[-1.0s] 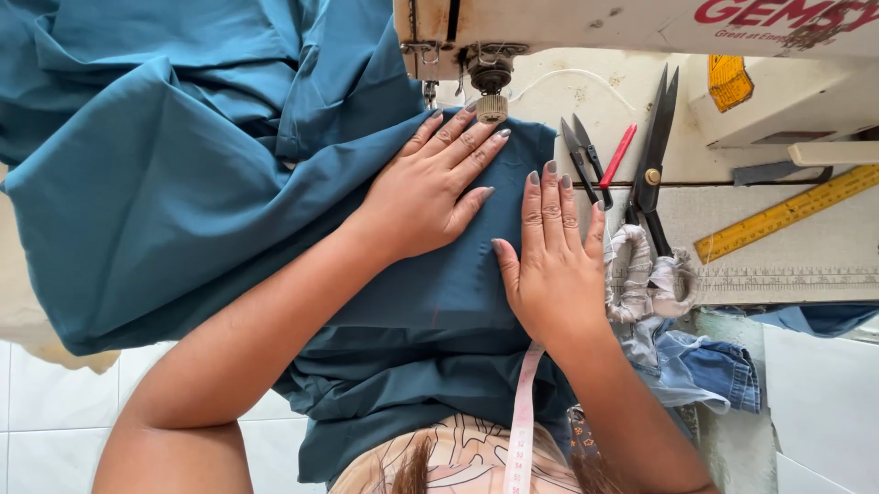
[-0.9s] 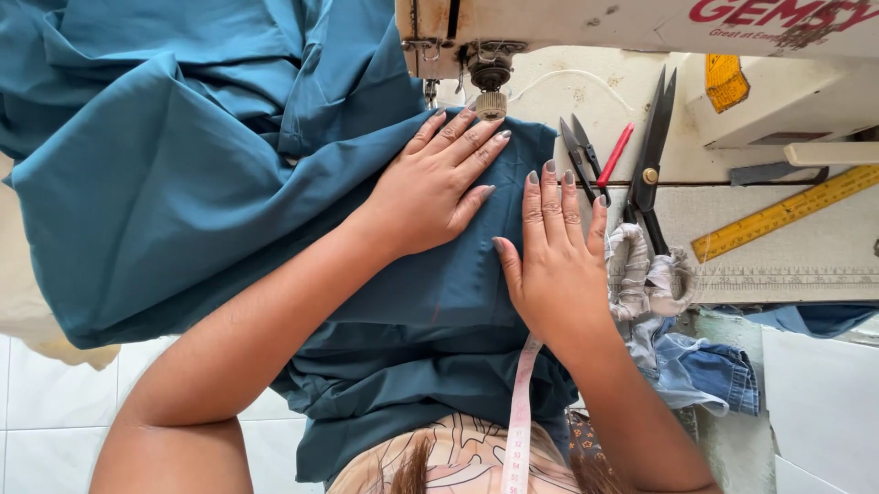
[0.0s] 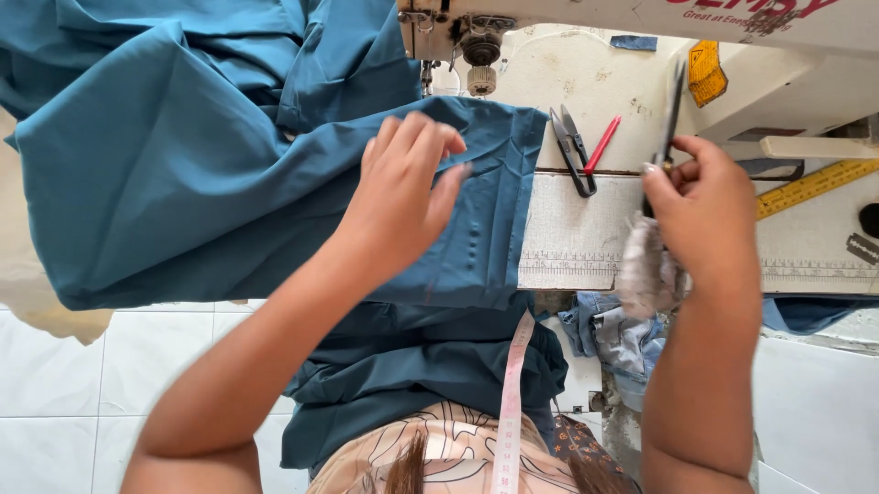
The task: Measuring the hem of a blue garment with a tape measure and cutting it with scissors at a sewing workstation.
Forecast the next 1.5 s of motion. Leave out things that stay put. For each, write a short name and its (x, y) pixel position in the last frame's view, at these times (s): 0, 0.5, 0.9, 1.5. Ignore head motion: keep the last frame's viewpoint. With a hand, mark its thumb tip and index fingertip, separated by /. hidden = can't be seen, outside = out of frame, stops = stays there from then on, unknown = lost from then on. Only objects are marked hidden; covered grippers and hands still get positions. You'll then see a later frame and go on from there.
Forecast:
large black scissors with cloth-wrapped handles: (658, 181) (610, 366) (464, 405) (430, 456)
left hand: (463, 170)/(459, 159) (516, 429)/(544, 418) outside/(472, 488) outside
right hand: (649, 176)/(668, 139) (618, 359)/(589, 313) (505, 370)/(482, 347) (510, 313)/(502, 320)

